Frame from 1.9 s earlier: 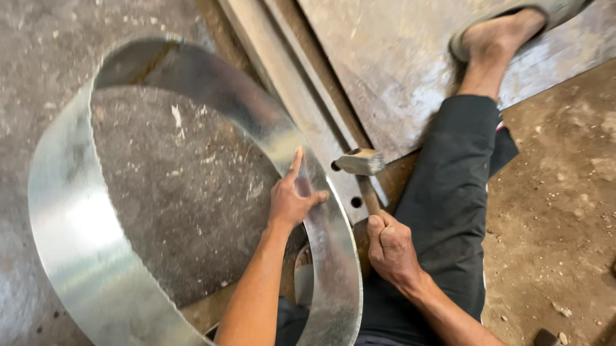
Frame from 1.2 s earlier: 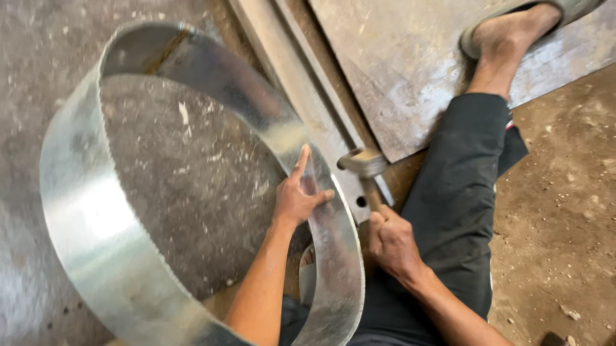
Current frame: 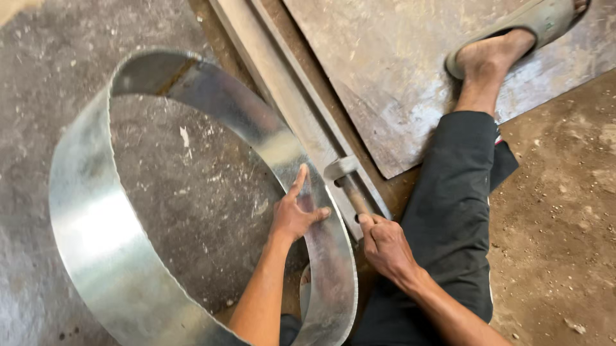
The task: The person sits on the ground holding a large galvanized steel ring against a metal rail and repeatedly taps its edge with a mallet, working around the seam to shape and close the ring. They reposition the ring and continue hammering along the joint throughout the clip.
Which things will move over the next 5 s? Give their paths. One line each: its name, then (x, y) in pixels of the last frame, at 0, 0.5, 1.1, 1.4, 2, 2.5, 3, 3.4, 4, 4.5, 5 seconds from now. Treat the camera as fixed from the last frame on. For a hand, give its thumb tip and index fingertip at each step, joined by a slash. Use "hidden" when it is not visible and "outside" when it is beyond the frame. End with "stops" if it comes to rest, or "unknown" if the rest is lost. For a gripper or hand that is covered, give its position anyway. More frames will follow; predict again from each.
large galvanized steel ring: (101, 240) (91, 242) (89, 242) (91, 237) (98, 233) (96, 232) (97, 232) (88, 236) (95, 236) (90, 223) (90, 220)
wooden-handled metal hammer: (350, 187) (353, 192) (360, 184) (352, 183) (343, 181) (356, 182) (342, 175) (346, 172) (334, 175) (354, 167) (336, 171)
right hand: (362, 220)/(367, 234) (359, 221)/(368, 238) (365, 214)/(367, 228) (362, 212)/(369, 230) (357, 211)/(364, 227) (357, 213)/(363, 228) (354, 206)/(363, 222) (357, 206)/(363, 223) (348, 202)/(359, 219) (357, 198)/(362, 213) (349, 197)/(359, 213)

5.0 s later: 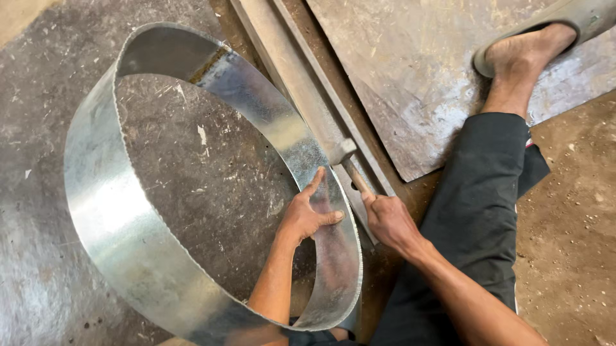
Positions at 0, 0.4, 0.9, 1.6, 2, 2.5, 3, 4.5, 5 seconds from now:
large galvanized steel ring: (112, 216) (116, 212) (167, 200) (127, 260) (125, 264) (118, 262) (125, 255) (119, 246) (112, 246)
wooden-handled metal hammer: (351, 171) (357, 167) (347, 176) (367, 207) (382, 205) (367, 206) (385, 200) (359, 200) (376, 188)
left hand: (343, 220)/(321, 167) (344, 219)/(320, 168) (337, 198)/(293, 152) (345, 217)/(313, 162) stops
right hand: (365, 198)/(374, 215) (367, 196)/(376, 215) (357, 202)/(372, 220) (380, 238)/(397, 257) (393, 237)/(397, 256) (383, 236)/(392, 256) (393, 232)/(394, 246) (375, 228)/(385, 248) (381, 223)/(388, 242)

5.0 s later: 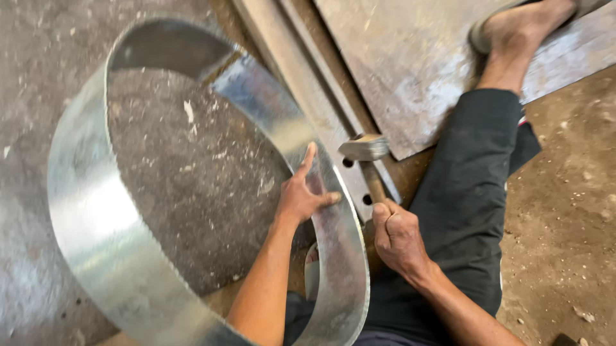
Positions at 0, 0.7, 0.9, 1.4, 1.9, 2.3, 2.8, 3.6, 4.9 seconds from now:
large galvanized steel ring: (99, 226) (91, 219) (90, 220) (90, 217) (95, 215) (93, 213) (85, 213) (87, 211) (108, 203)
wooden-handled metal hammer: (369, 168) (369, 163) (348, 173) (367, 163) (350, 167) (346, 163) (364, 156) (342, 162) (339, 163)
left hand: (339, 200)/(309, 144) (336, 202)/(310, 144) (335, 203)/(310, 144) (337, 202)/(309, 145) (335, 203)/(310, 146) (334, 204)/(310, 147) (337, 203)/(311, 145) (334, 205)/(311, 147) (337, 192)/(295, 146)
right hand: (373, 203)/(379, 221) (376, 195)/(379, 212) (361, 203)/(372, 223) (371, 193)/(375, 210) (363, 195)/(371, 214) (360, 192)/(370, 210) (368, 188)/(371, 203) (357, 190)/(367, 208) (352, 188)/(365, 207)

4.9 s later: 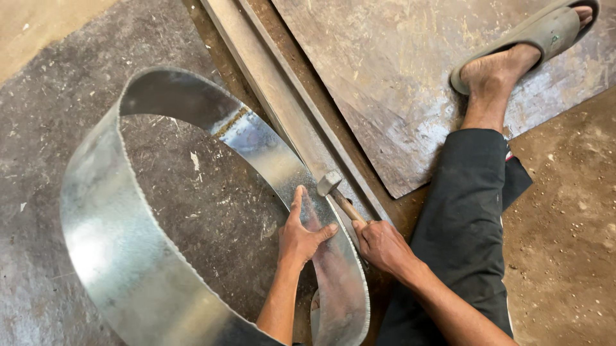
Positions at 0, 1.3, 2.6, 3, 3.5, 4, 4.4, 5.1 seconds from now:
large galvanized steel ring: (116, 252) (104, 298) (100, 289) (115, 287) (104, 290) (104, 287) (112, 279) (107, 273)
wooden-handled metal hammer: (340, 200) (370, 224) (357, 223) (361, 214) (375, 215) (353, 215) (364, 207) (359, 202)
left hand: (339, 229)/(296, 186) (344, 237)/(304, 183) (340, 235)/(304, 181) (343, 235)/(306, 179) stops
right hand: (354, 224)/(369, 243) (388, 258)/(398, 282) (376, 255)/(384, 272) (376, 248)/(384, 262) (381, 248)/(386, 264) (368, 247)/(381, 266) (375, 240)/(383, 258) (372, 236)/(378, 253)

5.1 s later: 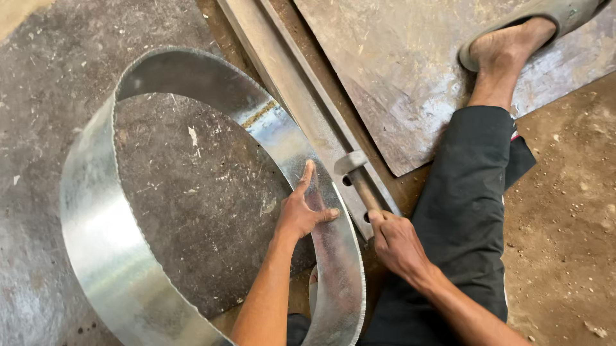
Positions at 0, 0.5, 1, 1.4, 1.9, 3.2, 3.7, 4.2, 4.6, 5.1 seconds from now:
large galvanized steel ring: (106, 247) (106, 245) (96, 245) (98, 242) (96, 240) (88, 228) (89, 236) (94, 229) (123, 225) (129, 252)
wooden-handled metal hammer: (359, 183) (366, 189) (350, 181) (357, 175) (363, 183) (363, 168) (343, 176) (355, 163) (347, 175) (351, 170)
left hand: (341, 217)/(309, 159) (340, 216)/(308, 161) (339, 220)/(308, 161) (339, 217)/(309, 161) (339, 217)/(308, 161) (336, 217)/(309, 164) (337, 219)/(309, 163) (338, 217)/(311, 163) (341, 217)/(311, 163) (333, 185)/(290, 134)
right hand: (371, 216)/(377, 233) (368, 219)/(374, 233) (365, 212)/(371, 226) (370, 211)/(376, 228) (365, 211)/(371, 223) (369, 199)/(373, 215) (359, 202)/(368, 219) (364, 193)/(369, 209) (362, 197)/(374, 213) (366, 195)/(381, 212)

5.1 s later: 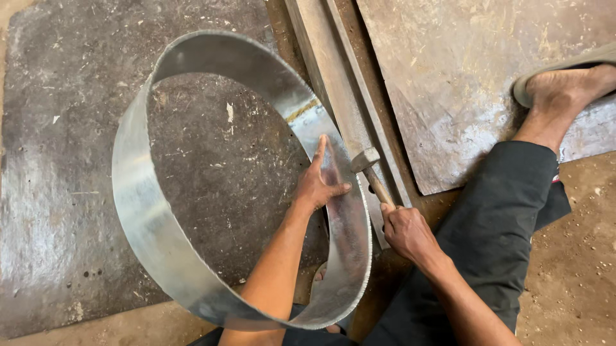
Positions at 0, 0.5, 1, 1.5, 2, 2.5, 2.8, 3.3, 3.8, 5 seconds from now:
large galvanized steel ring: (146, 211) (169, 219) (119, 220) (122, 212) (127, 210) (122, 206) (126, 200) (123, 204) (125, 199) (131, 189)
wooden-handled metal hammer: (372, 179) (379, 208) (373, 204) (397, 199) (372, 204) (388, 193) (377, 189) (389, 195) (368, 187) (387, 182)
left hand: (352, 190)/(321, 131) (353, 214)/(333, 156) (350, 216)/(328, 157) (351, 216)/(330, 159) stops
right hand: (383, 207)/(393, 227) (386, 241)/(396, 259) (383, 237)/(387, 255) (399, 234)/(396, 251) (382, 236)/(385, 252) (391, 232)/(390, 244) (384, 227)/(386, 242) (383, 226)/(386, 243) (377, 220)/(384, 239) (384, 216)/(385, 232)

